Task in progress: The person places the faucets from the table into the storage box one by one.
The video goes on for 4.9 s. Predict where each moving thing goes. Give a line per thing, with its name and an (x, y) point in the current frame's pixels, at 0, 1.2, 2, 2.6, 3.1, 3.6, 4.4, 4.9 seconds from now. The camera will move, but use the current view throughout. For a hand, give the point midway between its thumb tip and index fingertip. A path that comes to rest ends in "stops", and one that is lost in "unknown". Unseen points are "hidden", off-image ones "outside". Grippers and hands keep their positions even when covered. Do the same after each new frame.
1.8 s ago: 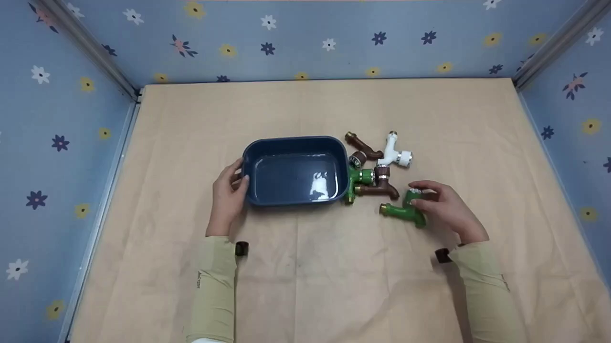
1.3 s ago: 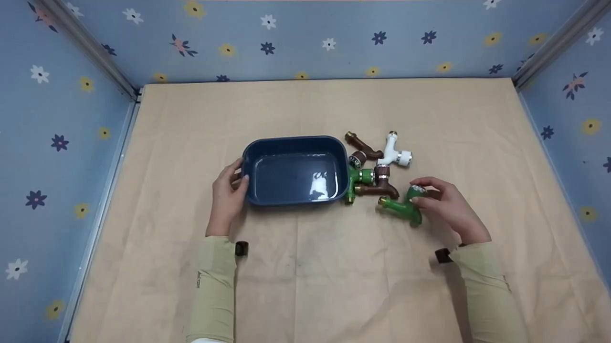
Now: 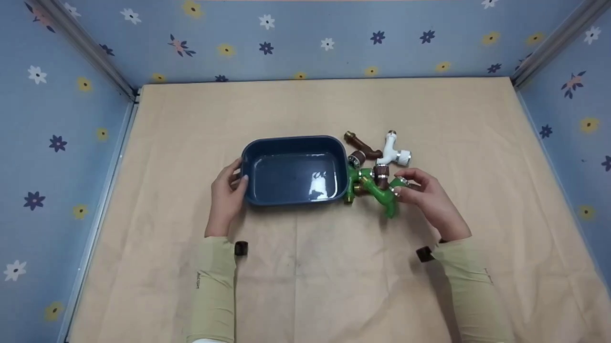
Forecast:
green faucet: (385, 193) (358, 179) (338, 177) (324, 176) (315, 177) (304, 178) (298, 178) (297, 179)
right hand: (387, 179) (361, 165) (340, 162) (327, 161) (319, 163) (308, 163) (301, 164) (298, 164)

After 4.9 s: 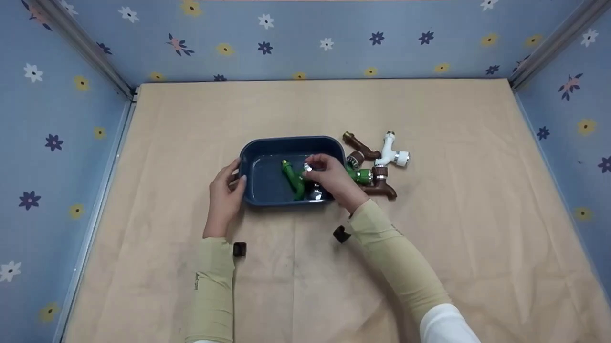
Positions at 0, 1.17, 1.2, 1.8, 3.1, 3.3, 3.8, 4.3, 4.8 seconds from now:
green faucet: (295, 179) (288, 179) (288, 179) (280, 180) stops
right hand: (297, 164) (293, 168) (293, 168) (292, 163) (305, 157) (311, 159) (328, 160) (352, 160) (371, 160)

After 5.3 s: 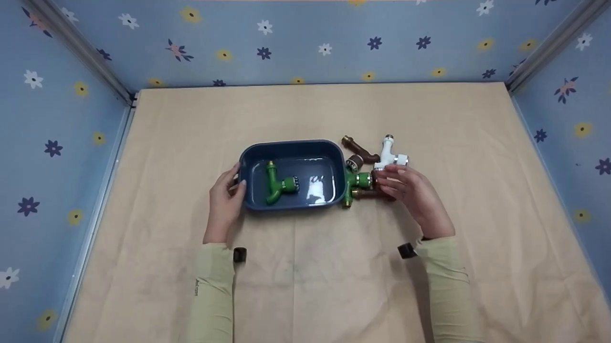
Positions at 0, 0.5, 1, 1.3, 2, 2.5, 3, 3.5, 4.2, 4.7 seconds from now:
right hand: (384, 166) (394, 169) (397, 173) (395, 175) (385, 181) (380, 186) (380, 186) (384, 181) (380, 179) (379, 179)

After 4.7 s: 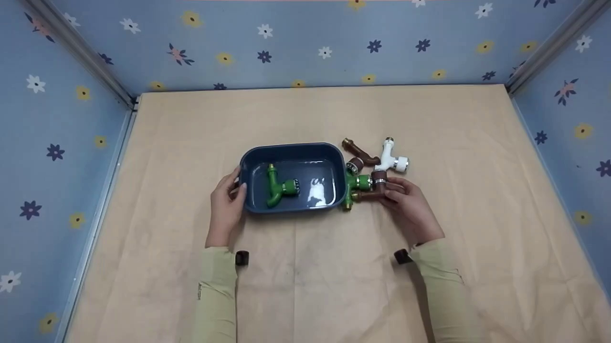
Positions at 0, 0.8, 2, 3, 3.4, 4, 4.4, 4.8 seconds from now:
brown faucet: (378, 191) (384, 195) (397, 197) (382, 185) (371, 182) (354, 183) (346, 183) (338, 183)
right hand: (379, 182) (386, 185) (400, 187) (384, 174) (372, 172) (355, 171) (347, 170) (338, 171)

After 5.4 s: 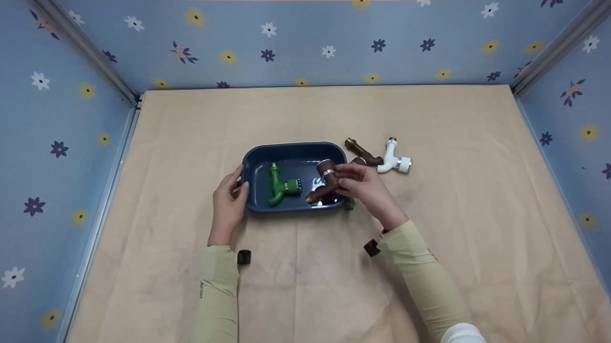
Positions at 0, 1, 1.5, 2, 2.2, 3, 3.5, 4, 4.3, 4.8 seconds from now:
brown faucet: (329, 184) (318, 186) (316, 186) (313, 183) (312, 183) (310, 182) (312, 183) stops
right hand: (330, 170) (317, 174) (316, 172) (315, 169) (313, 168) (312, 160) (320, 156) stops

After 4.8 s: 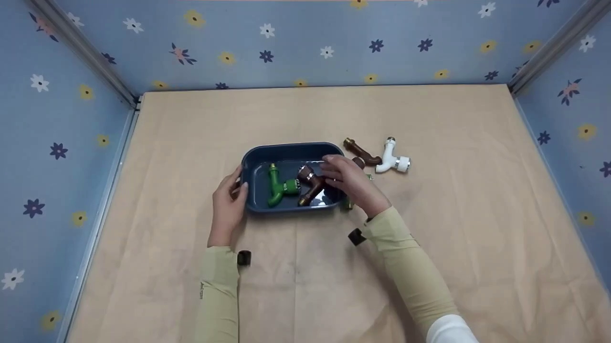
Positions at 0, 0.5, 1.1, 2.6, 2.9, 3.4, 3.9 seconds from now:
right hand: (319, 155) (319, 156) (332, 158) (374, 171) (381, 175) (393, 178) (404, 177)

